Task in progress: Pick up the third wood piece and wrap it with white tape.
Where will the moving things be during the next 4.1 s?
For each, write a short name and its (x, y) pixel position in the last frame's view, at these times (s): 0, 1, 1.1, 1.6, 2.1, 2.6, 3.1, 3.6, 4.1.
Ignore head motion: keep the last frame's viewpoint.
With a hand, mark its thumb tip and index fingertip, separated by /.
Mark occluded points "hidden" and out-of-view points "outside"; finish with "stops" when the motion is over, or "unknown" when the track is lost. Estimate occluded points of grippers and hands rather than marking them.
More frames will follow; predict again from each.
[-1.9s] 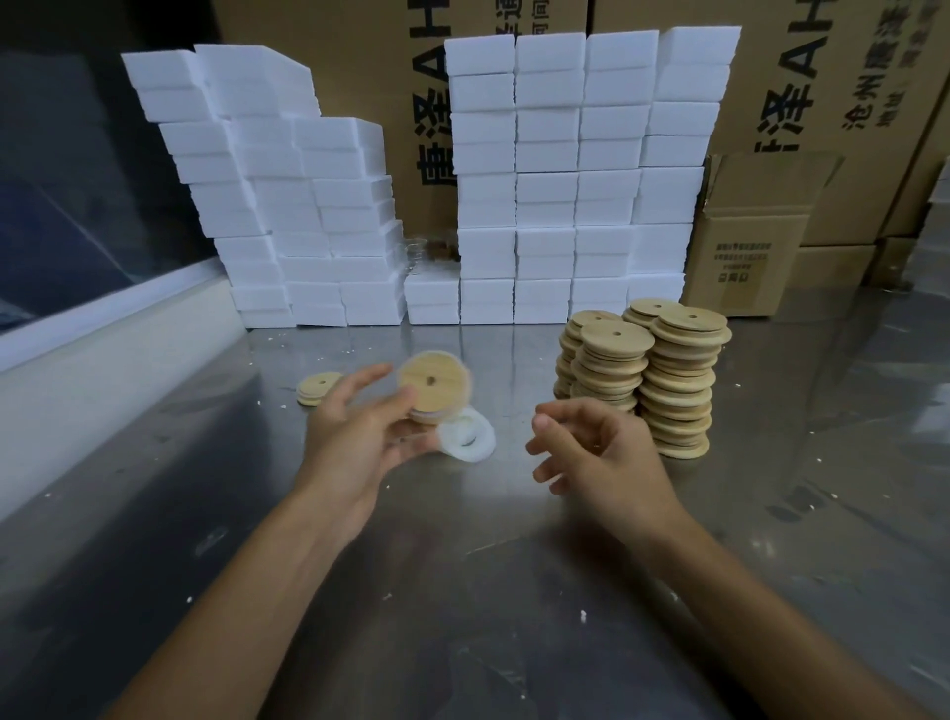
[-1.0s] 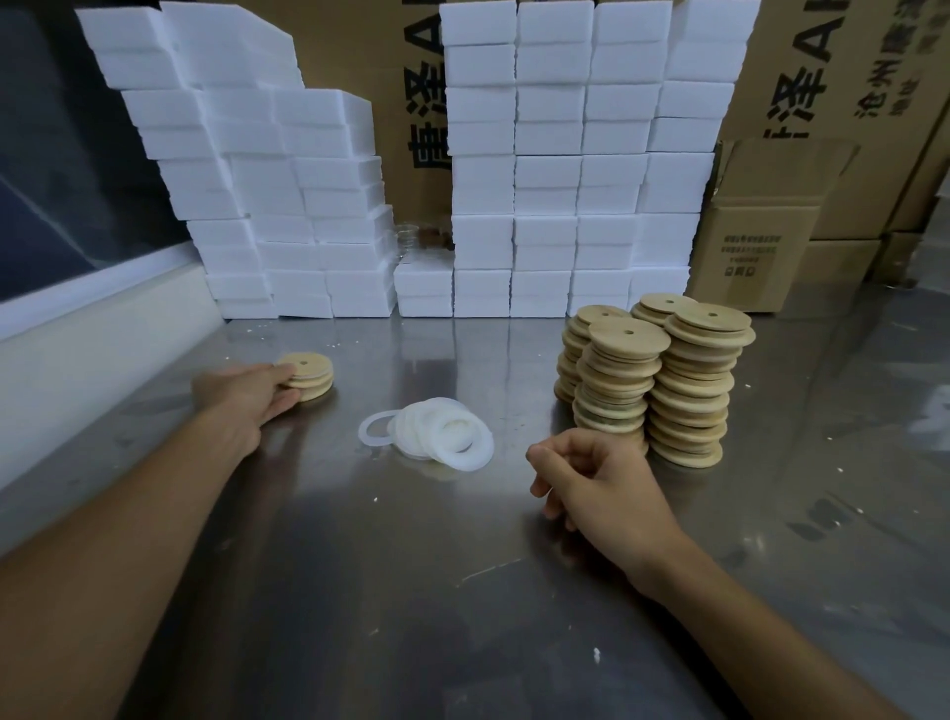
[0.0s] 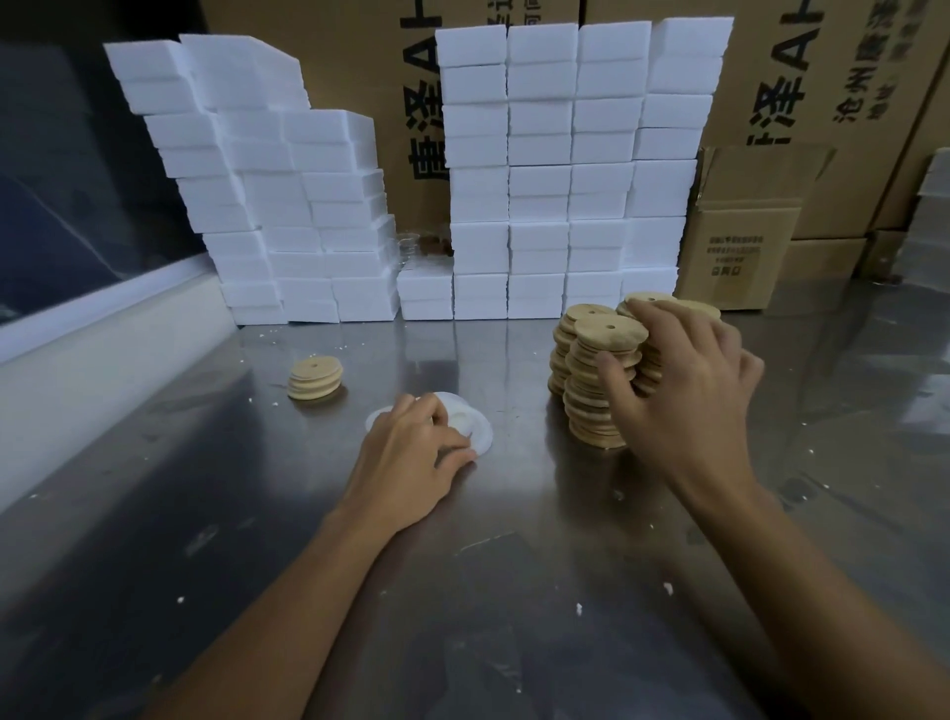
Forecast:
round wooden lid: (609, 331) (626, 321) (624, 323) (573, 349) (524, 412) (498, 416) (490, 440) (493, 440) (500, 442)
white silicone ring: (462, 430) (462, 430) (462, 430) (456, 430) (454, 442) (491, 433) (491, 443) (492, 436) (499, 439)
left hand: (472, 450)/(472, 450) (445, 437)/(450, 456) (442, 436)/(453, 448) (437, 403)/(451, 386) (446, 421)/(445, 406) (484, 409)/(478, 407) (475, 399)/(473, 405) (469, 396)/(475, 404) (473, 403)/(481, 411)
right hand: (606, 356)/(625, 310) (659, 324)/(657, 329) (663, 327)/(647, 328) (586, 345)/(586, 332) (525, 414)/(537, 391) (514, 403)/(502, 413) (515, 404)/(516, 415) (518, 402)/(518, 417) (525, 404)/(524, 420)

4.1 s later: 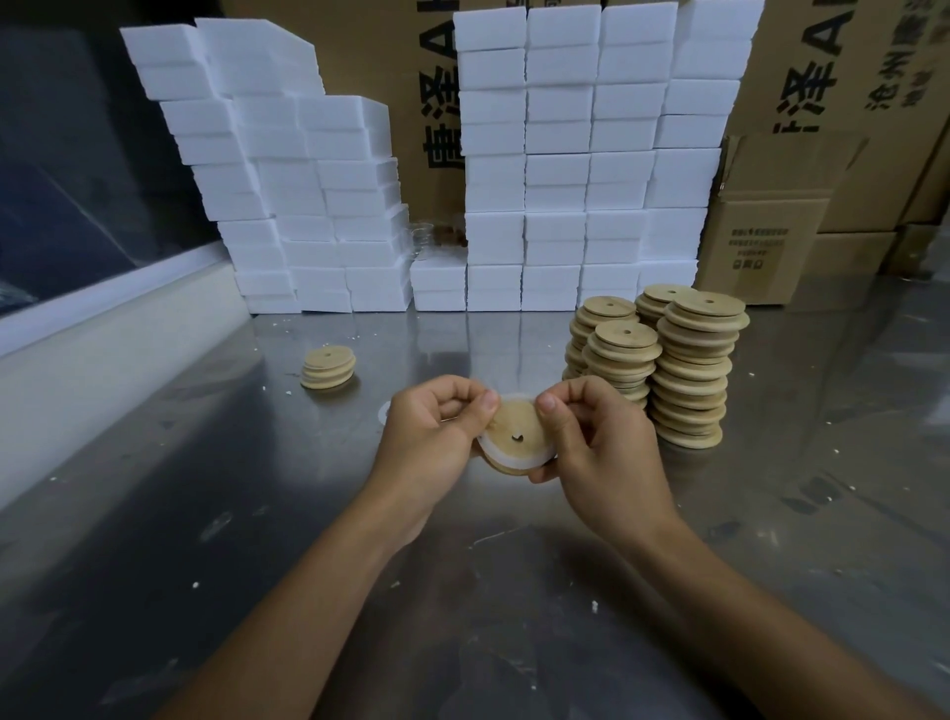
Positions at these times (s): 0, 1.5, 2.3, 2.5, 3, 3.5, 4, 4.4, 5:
round wooden lid: (515, 435) (513, 420) (507, 420) (504, 410) (497, 423) (504, 426) (501, 404) (499, 412) (496, 411)
white silicone ring: (515, 432) (513, 424) (507, 423) (504, 411) (500, 426) (507, 430) (503, 407) stops
left hand: (489, 395)/(497, 404) (509, 405)/(511, 381) (490, 401)/(493, 391) (486, 394)/(486, 386) (512, 409)/(508, 396) (509, 413)/(517, 400) (507, 397)/(501, 387) (504, 406)/(502, 392) (494, 402)/(500, 386)
right hand: (542, 397)/(541, 414) (541, 411)/(543, 414) (546, 433)/(546, 438) (540, 418)/(541, 429) (535, 430)/(539, 438) (547, 456)/(553, 456) (539, 410)/(539, 415) (540, 418)/(537, 426) (539, 418)/(538, 426)

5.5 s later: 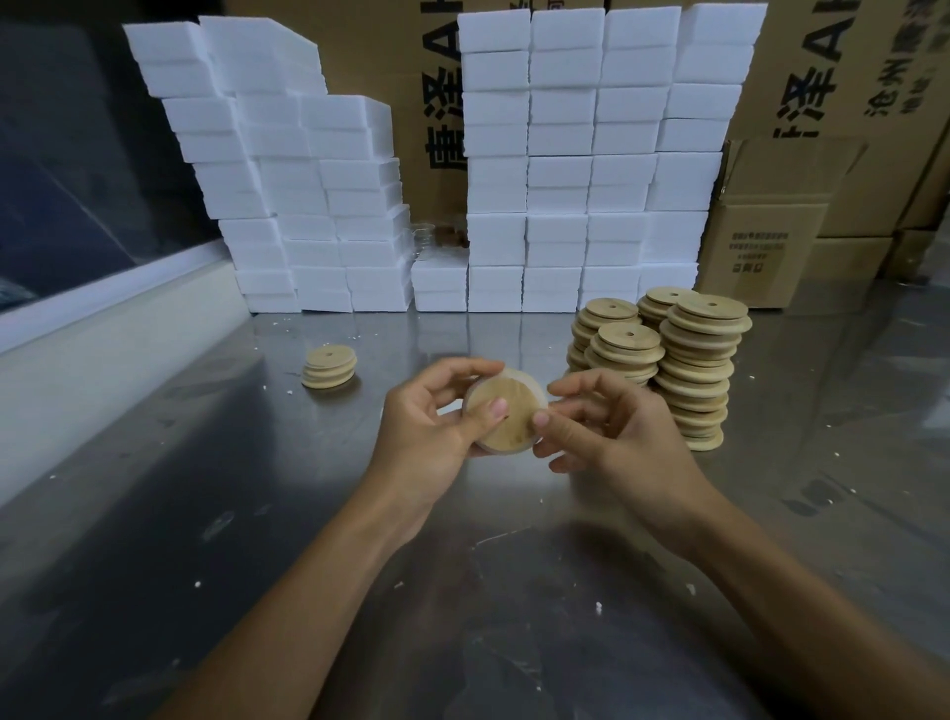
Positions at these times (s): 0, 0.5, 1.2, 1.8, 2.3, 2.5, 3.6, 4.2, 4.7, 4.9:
round wooden lid: (505, 411) (525, 420) (537, 419) (537, 425) (541, 425) (540, 430) (503, 399) (322, 331) (330, 345) (326, 347)
white silicone ring: (505, 410) (523, 416) (534, 416) (533, 422) (538, 422) (538, 427) (505, 399) (320, 334) (327, 348) (325, 349)
left hand: (506, 404)/(505, 370) (506, 406)/(501, 394) (514, 415)/(522, 397) (502, 426)/(502, 432) (514, 413)/(525, 405) (508, 418)/(508, 427) (488, 399)/(469, 382) (310, 324)/(301, 332) (307, 338)/(293, 350) (292, 350)/(290, 363)
right hand: (537, 419)/(546, 400) (545, 414)/(539, 389) (555, 406)/(548, 400) (551, 410)/(545, 403) (552, 410)/(545, 406) (550, 414)/(543, 411) (552, 402)/(554, 386) (542, 422)/(537, 430) stops

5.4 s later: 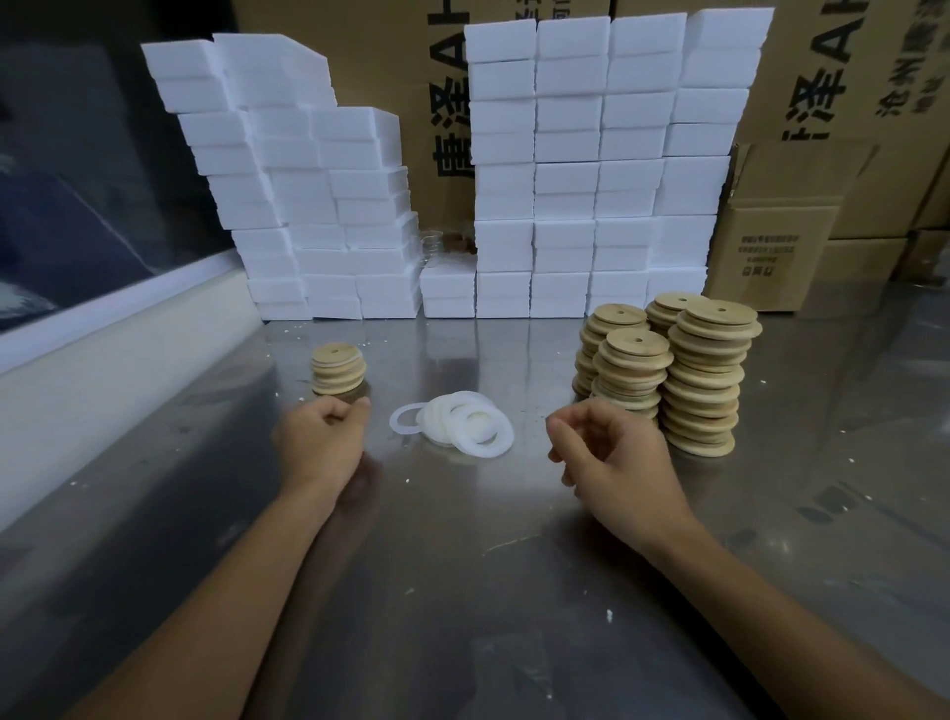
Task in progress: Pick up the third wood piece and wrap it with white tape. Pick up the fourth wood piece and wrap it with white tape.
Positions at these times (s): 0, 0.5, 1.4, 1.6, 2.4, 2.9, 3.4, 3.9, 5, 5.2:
round wooden lid: (637, 346) (637, 346) (602, 362) (558, 388) (556, 433) (571, 432) (567, 432) (562, 427) (529, 441) (530, 443)
white silicone ring: (481, 430) (481, 430) (481, 430) (481, 430) (481, 430) (478, 429) (449, 388) (484, 414) (529, 432) (530, 435)
left hand: (361, 398)/(363, 427) (470, 436)/(449, 462) (473, 437)/(456, 459) (498, 423)/(491, 438) (484, 440)/(484, 435) (468, 434)/(470, 443) (452, 404)/(458, 416) (466, 384)/(490, 415) (502, 415)/(508, 418) (514, 415)/(512, 416)
right hand: (551, 421)/(547, 430) (624, 368)/(644, 313) (594, 383)/(608, 349) (551, 406)/(565, 373) (555, 415)/(569, 393) (568, 412)/(584, 393) (567, 413)/(582, 392) (560, 396)/(553, 405) (547, 408)/(530, 413) (547, 409)/(534, 411)

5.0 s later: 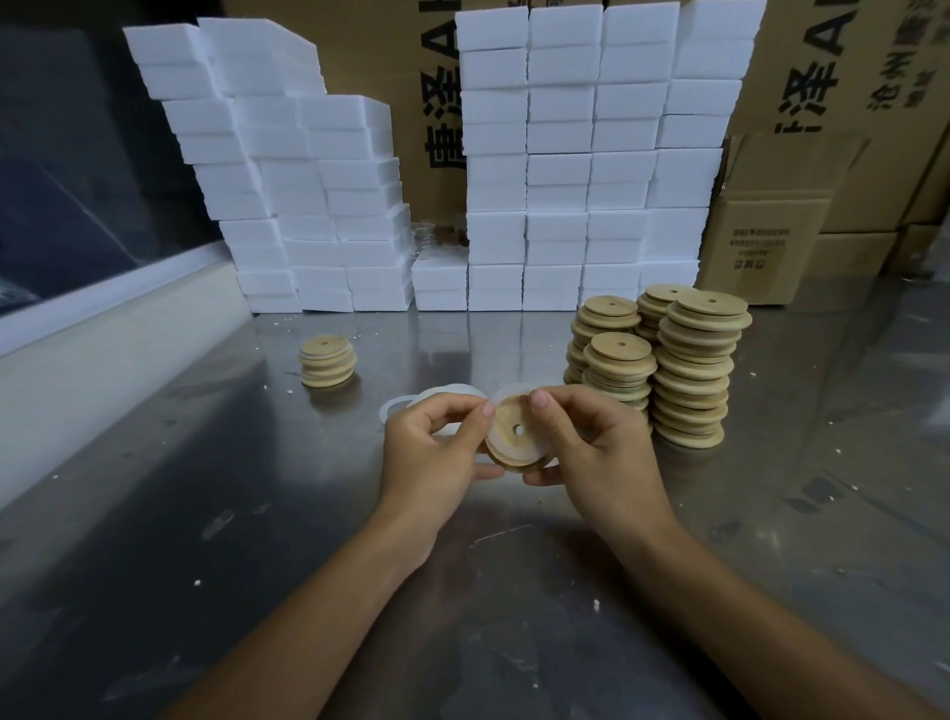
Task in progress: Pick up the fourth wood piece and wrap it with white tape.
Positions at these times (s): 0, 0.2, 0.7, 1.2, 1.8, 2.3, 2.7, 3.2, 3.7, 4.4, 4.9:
round wooden lid: (518, 432) (519, 434) (514, 434) (512, 437) (517, 435) (515, 447) (504, 440) (493, 426) (497, 418) (500, 435) (493, 415)
white silicone ring: (518, 423) (519, 426) (509, 424) (509, 431) (517, 438) (515, 449) (504, 439) (493, 421) (497, 413) (500, 437) (493, 413)
left hand: (491, 406)/(497, 409) (503, 406)/(501, 407) (483, 405)/(488, 406) (480, 410)/(488, 414) (491, 420)/(487, 427) (489, 432)/(491, 430) (503, 422)/(495, 412) (476, 405)/(481, 386) (480, 402)/(478, 389) (494, 418)/(500, 398) (478, 399)/(481, 385)
right hand: (536, 399)/(519, 403) (536, 400)/(523, 402) (534, 399)/(531, 407) (532, 405)/(534, 417) (539, 408)/(542, 426) (529, 423)/(542, 436) (525, 419)/(533, 429) (532, 415)/(527, 429) (528, 412)/(528, 426) (540, 431)/(537, 440) (529, 411)/(529, 426)

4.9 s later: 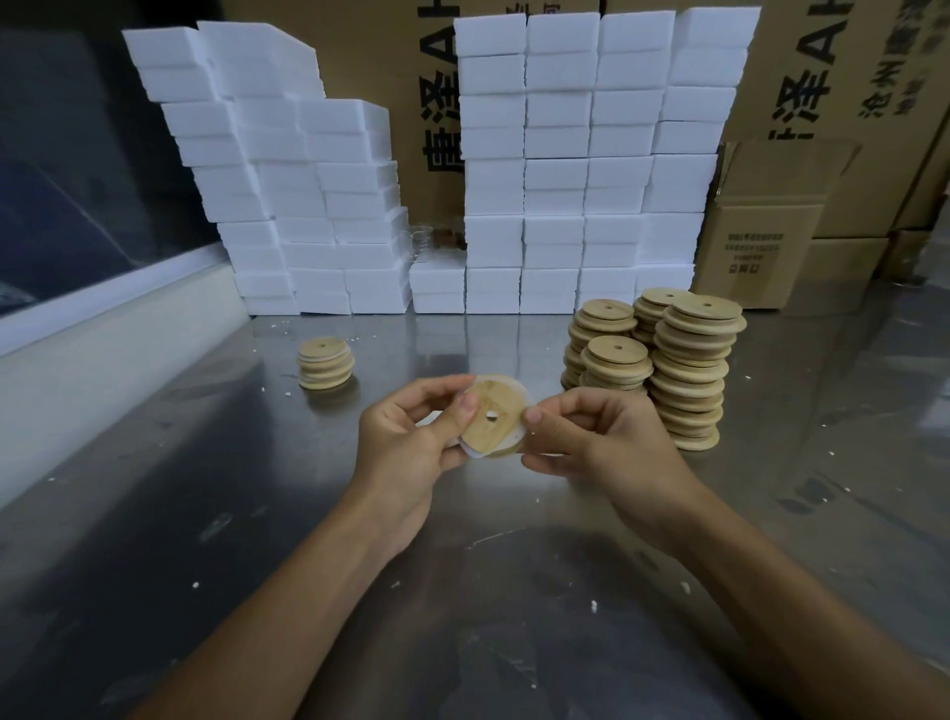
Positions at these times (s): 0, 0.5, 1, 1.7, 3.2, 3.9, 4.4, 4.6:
round wooden lid: (491, 417) (489, 428) (482, 415) (489, 424) (513, 426) (418, 370) (322, 337) (324, 336)
white silicone ring: (491, 416) (489, 430) (482, 415) (489, 424) (513, 426) (418, 370) (322, 337) (324, 336)
left hand: (476, 401)/(479, 388) (487, 415)/(484, 392) (481, 406)/(467, 388) (481, 421)/(478, 386) (489, 418)/(478, 398) (441, 390)/(403, 358) (347, 342)/(320, 335) (346, 340)/(316, 323)
right hand: (527, 414)/(526, 429) (529, 431)/(525, 442) (519, 426)/(516, 442) (531, 427)/(526, 437) (539, 407)/(527, 386) (555, 407)/(539, 418) (555, 404)/(541, 428) (555, 405)/(540, 429)

